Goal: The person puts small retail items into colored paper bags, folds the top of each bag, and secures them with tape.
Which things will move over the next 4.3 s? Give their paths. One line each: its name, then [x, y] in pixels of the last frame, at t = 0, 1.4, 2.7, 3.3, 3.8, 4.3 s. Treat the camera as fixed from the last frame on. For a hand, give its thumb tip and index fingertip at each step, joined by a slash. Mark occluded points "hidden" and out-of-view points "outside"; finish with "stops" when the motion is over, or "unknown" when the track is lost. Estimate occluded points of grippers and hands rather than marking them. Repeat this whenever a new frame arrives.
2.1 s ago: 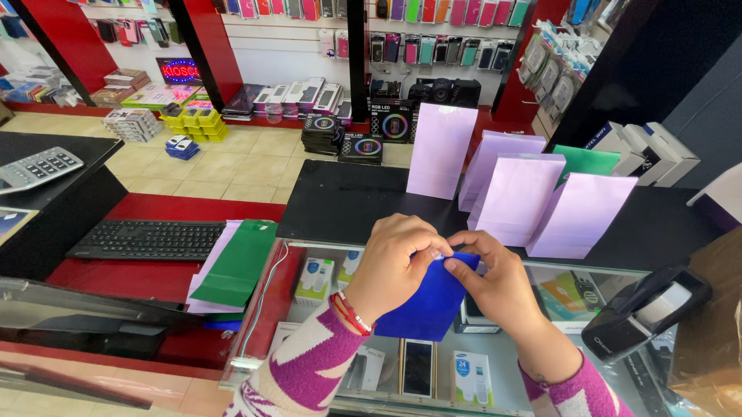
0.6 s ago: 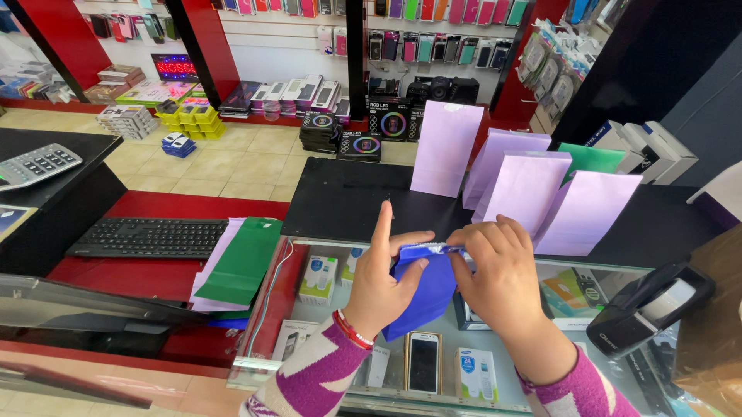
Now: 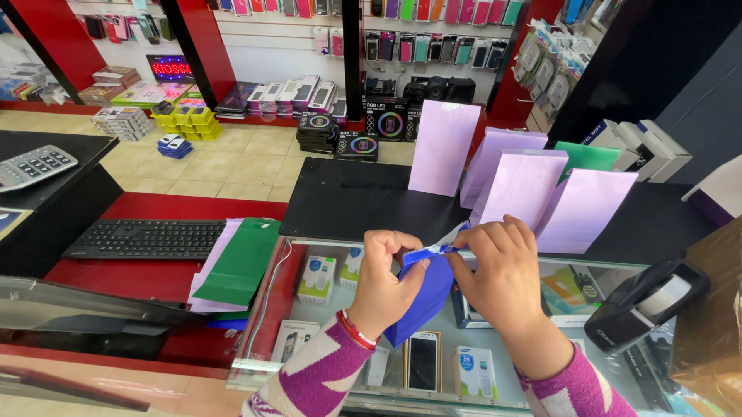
blue paper bag: [424, 290] [437, 241] [489, 260] [515, 261] [542, 272] [471, 288]
green and white charger box: hidden hidden [703, 337] outside outside hidden
left hand: [426, 260]/[401, 253] [386, 268]/[368, 262] [435, 226]/[430, 233] [465, 238]/[459, 229] [509, 294]/[473, 272] [469, 307]/[438, 281]
right hand: [451, 254]/[455, 250] [513, 212]/[495, 216] outside outside [569, 296]/[578, 270] [474, 285]/[466, 284]

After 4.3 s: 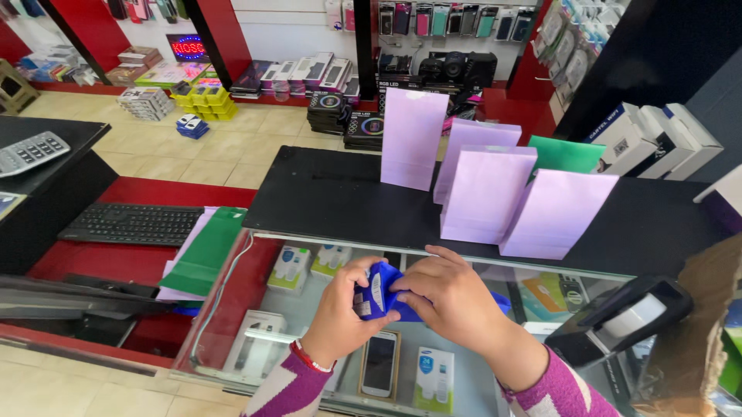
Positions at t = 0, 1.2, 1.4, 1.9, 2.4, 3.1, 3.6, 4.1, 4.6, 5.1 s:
blue paper bag: [400, 297] [366, 262] [362, 262] [359, 263] [355, 265] [369, 284] [368, 298] [327, 262] [219, 238] [209, 246]
left hand: [400, 315]/[365, 287] [304, 271]/[289, 254] [298, 263]/[284, 262] [297, 276]/[289, 262] [300, 269]/[288, 257] [334, 275]/[335, 264] [325, 278]/[337, 265] [269, 263]/[279, 250] [182, 250]/[178, 242] [190, 261]/[198, 257]
right hand: [401, 294]/[394, 292] [325, 311]/[328, 281] [333, 307]/[322, 284] [335, 301]/[332, 290] [351, 286]/[347, 294] [344, 306]/[334, 302] [384, 304]/[401, 265] [400, 298]/[405, 265] [402, 300]/[404, 277] [404, 302]/[404, 279]

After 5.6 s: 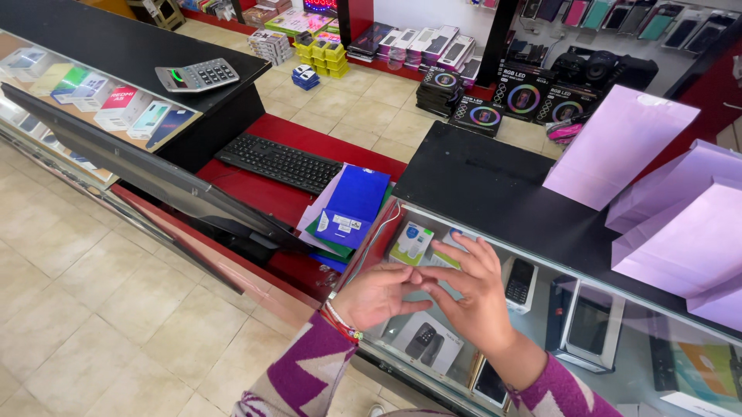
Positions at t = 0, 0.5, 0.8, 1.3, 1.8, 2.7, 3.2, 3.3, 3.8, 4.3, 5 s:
lilac paper bag: [686, 241] [686, 241] [686, 241] [686, 241] [686, 241] [686, 241] [687, 238] [678, 247] [651, 261] [602, 319] [609, 316]
left hand: [413, 268]/[415, 282] [413, 267]/[420, 266] [420, 278]/[421, 280] [402, 272]/[414, 276] [375, 281]/[385, 280] [372, 271]/[360, 280] [514, 315]/[519, 322] [518, 311]/[522, 319] [519, 298]/[513, 270] [588, 349]/[574, 274] [572, 317]/[559, 273]
right hand: [425, 281]/[420, 272] [415, 275]/[419, 275] [416, 277]/[444, 284] [404, 281]/[406, 274] [375, 280]/[370, 271] [491, 258]/[489, 235] outside [739, 230]/outside [630, 289]/[628, 268] [729, 315]/[729, 310] outside

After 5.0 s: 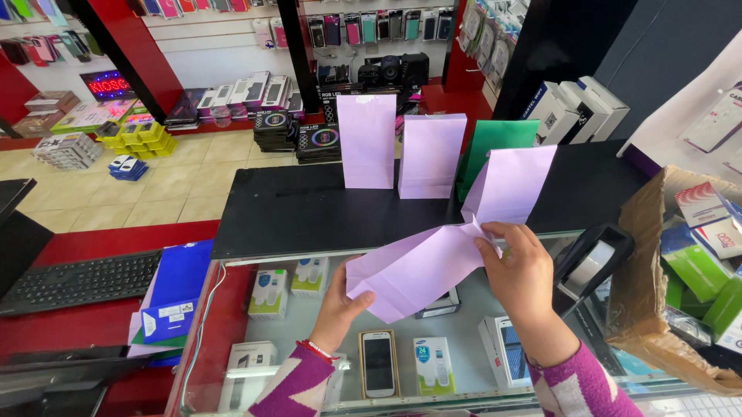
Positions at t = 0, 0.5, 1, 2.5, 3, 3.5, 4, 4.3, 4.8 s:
lilac paper bag: [415, 271] [412, 274] [412, 280] [415, 257] [378, 228] [387, 236] [382, 227] [400, 246] [409, 249]
green and white small box: hidden hidden hidden hidden [622, 253] outside outside outside hidden
left hand: [369, 292]/[358, 260] [368, 292]/[363, 267] [361, 289]/[362, 270] [388, 243]/[376, 202] [305, 224]/[305, 208] [321, 238]/[314, 225] [335, 267]/[340, 251] [379, 300]/[372, 281] [374, 289]/[357, 265]
right hand: [482, 241]/[486, 230] [480, 248]/[485, 242] [475, 257]/[477, 250] [452, 313]/[437, 294] [594, 289]/[622, 273] outside [489, 271]/[491, 253] [417, 281]/[419, 273] [418, 293]/[431, 268]

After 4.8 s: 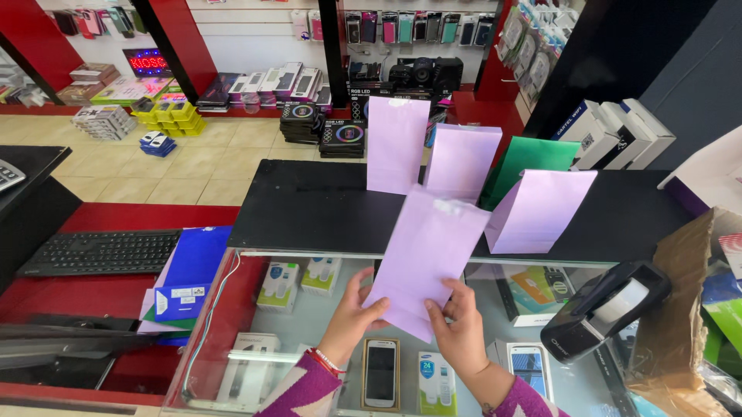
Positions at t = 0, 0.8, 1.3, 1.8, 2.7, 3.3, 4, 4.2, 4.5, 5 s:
lilac paper bag: [427, 261] [394, 305] [396, 312] [392, 319] [202, 269] [185, 281] stops
lilac paper bag: [397, 145] [397, 145] [397, 145] [397, 145] [397, 145] [397, 145] [354, 189] [381, 237] [406, 283] [405, 278]
left hand: [386, 296]/[371, 268] [377, 316]/[381, 291] [385, 324]/[376, 288] [363, 312]/[353, 291] [170, 289]/[158, 281] [367, 205]/[374, 195] [353, 253]/[350, 228] [358, 299]/[356, 268] [374, 318]/[375, 304] [436, 344]/[431, 302]
right hand: [430, 305]/[446, 282] [374, 348]/[372, 311] [416, 321]/[432, 279] [430, 328]/[441, 286] [440, 319]/[446, 283] [434, 327]/[439, 290] [437, 323]/[440, 289] [453, 307]/[456, 279] [459, 311]/[447, 298] [449, 329]/[455, 321]

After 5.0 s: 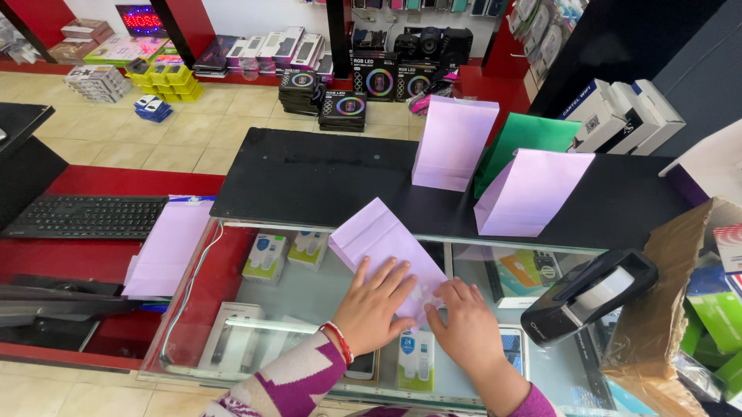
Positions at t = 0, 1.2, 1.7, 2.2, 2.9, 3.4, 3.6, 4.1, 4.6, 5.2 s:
lilac paper bag: [386, 255] [389, 259] [387, 257] [360, 263] [377, 260] [385, 248] [405, 259] [432, 266] [411, 274] [397, 259]
small dark packaged item: hidden hidden hidden hidden hidden hidden hidden hidden [484, 334] [703, 341]
left hand: [416, 322]/[414, 280] [411, 318]/[418, 286] [419, 301]/[412, 307] [335, 194]/[333, 207] [346, 307]/[332, 225] [325, 207]/[328, 179] [368, 205]/[368, 165] [375, 211]/[385, 173] [355, 218]/[363, 195] [327, 208]/[340, 195]
right hand: [431, 307]/[438, 299] [438, 321]/[437, 319] [437, 298]/[434, 304] [418, 286]/[417, 289] [392, 231]/[401, 220] [496, 257]/[480, 251] [459, 306]/[445, 287] [476, 330]/[480, 301] [473, 346]/[493, 311] [714, 382]/[710, 353]

